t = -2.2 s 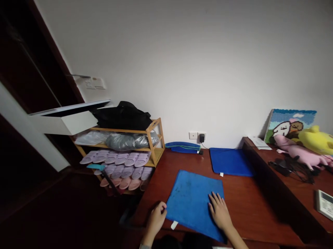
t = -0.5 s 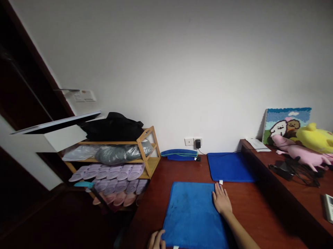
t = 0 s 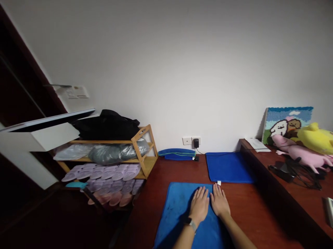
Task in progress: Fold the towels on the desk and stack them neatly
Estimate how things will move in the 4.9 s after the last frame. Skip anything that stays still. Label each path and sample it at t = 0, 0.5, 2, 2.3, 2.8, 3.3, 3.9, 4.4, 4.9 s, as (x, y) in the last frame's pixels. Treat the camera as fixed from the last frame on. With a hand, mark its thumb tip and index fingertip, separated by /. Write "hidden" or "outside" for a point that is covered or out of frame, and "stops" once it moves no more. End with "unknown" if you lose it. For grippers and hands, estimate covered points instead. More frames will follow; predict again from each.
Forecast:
left hand: (206, 198)/(207, 190) (180, 191)/(176, 183) (172, 210)/(170, 199) (171, 211)/(169, 199) (209, 225)/(207, 209) (173, 227)/(168, 211) (173, 226)/(168, 210) (216, 230)/(215, 213) (171, 222)/(166, 208)
right hand: (211, 194)/(214, 186) (211, 193)/(214, 185) (211, 202)/(215, 192) (214, 218)/(217, 206) (214, 220)/(216, 206) (214, 220)/(217, 207) (215, 237)/(219, 220) (217, 239)/(216, 222) (216, 239)/(219, 222)

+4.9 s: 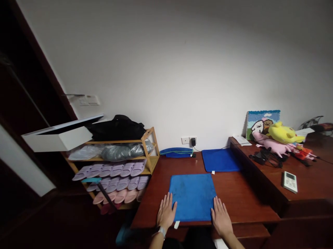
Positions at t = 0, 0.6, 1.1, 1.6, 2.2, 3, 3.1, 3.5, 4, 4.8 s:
left hand: (176, 202)/(171, 194) (176, 203)/(171, 193) (176, 204)/(171, 195) (199, 193)/(198, 183) (180, 192)/(177, 183) (180, 192)/(177, 184) (180, 191)/(176, 183) (206, 184)/(204, 177) (181, 182)/(176, 177) (179, 180)/(175, 176)
right hand: (211, 210)/(213, 199) (208, 191)/(210, 184) (208, 191)/(210, 184) (209, 191)/(210, 184) (208, 192)/(210, 185) (205, 183)/(208, 177) (205, 183)/(208, 176) (205, 184)/(206, 178) (205, 183)/(208, 177) (205, 180)/(207, 174)

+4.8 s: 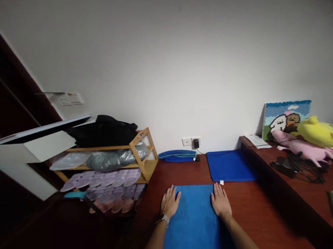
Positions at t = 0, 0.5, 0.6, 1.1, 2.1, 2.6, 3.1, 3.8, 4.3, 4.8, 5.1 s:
left hand: (180, 193)/(176, 186) (182, 189)/(177, 182) (194, 190)/(190, 181) (192, 191)/(187, 182) (181, 191)/(175, 183) (198, 190)/(195, 180) (193, 193)/(189, 184) (180, 192)/(174, 184) (210, 194)/(208, 183) (180, 195)/(175, 186) (179, 195)/(173, 187)

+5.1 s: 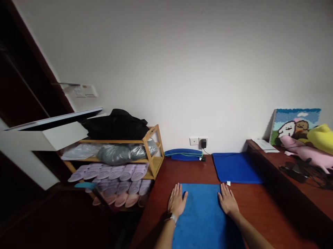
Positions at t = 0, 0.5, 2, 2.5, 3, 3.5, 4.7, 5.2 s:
left hand: (187, 194)/(180, 185) (186, 193)/(180, 185) (188, 211)/(181, 199) (188, 210)/(183, 197) (225, 225)/(221, 207) (186, 224)/(179, 209) (191, 214)/(185, 202) (184, 215)/(178, 202)
right hand: (219, 195)/(222, 187) (222, 204)/(225, 194) (226, 219)/(228, 206) (227, 218)/(228, 205) (227, 220)/(227, 206) (226, 220)/(227, 207) (226, 231)/(229, 215) (223, 212)/(225, 200)

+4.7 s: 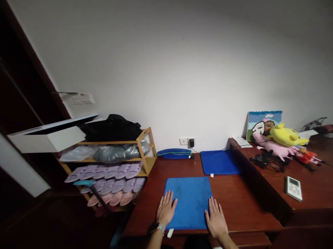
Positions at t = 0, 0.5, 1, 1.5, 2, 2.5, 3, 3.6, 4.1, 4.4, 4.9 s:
left hand: (178, 200)/(174, 192) (172, 202)/(168, 193) (172, 198)/(167, 191) (199, 196)/(197, 186) (176, 195)/(171, 187) (175, 196)/(171, 187) (176, 193)/(173, 183) (191, 184)/(188, 177) (177, 184)/(172, 178) (176, 184)/(171, 178) (205, 188)/(203, 180)
right hand: (205, 210)/(209, 199) (204, 197)/(207, 188) (205, 196)/(207, 188) (205, 196)/(207, 188) (205, 196)/(207, 188) (202, 185)/(206, 179) stops

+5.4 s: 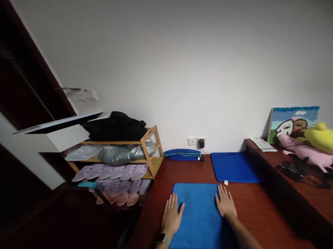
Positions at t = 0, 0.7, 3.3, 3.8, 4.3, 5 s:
light blue towel: (198, 214) (198, 214) (198, 214) (198, 214) (170, 236) (235, 243)
dark blue towel: (234, 167) (234, 167) (236, 174) (241, 182) stops
left hand: (182, 205)/(176, 193) (189, 206)/(186, 193) unknown
right hand: (215, 194)/(219, 186) (221, 228)/(223, 213) (229, 191)/(231, 182) outside/(195, 236) outside (273, 188)/(264, 187)

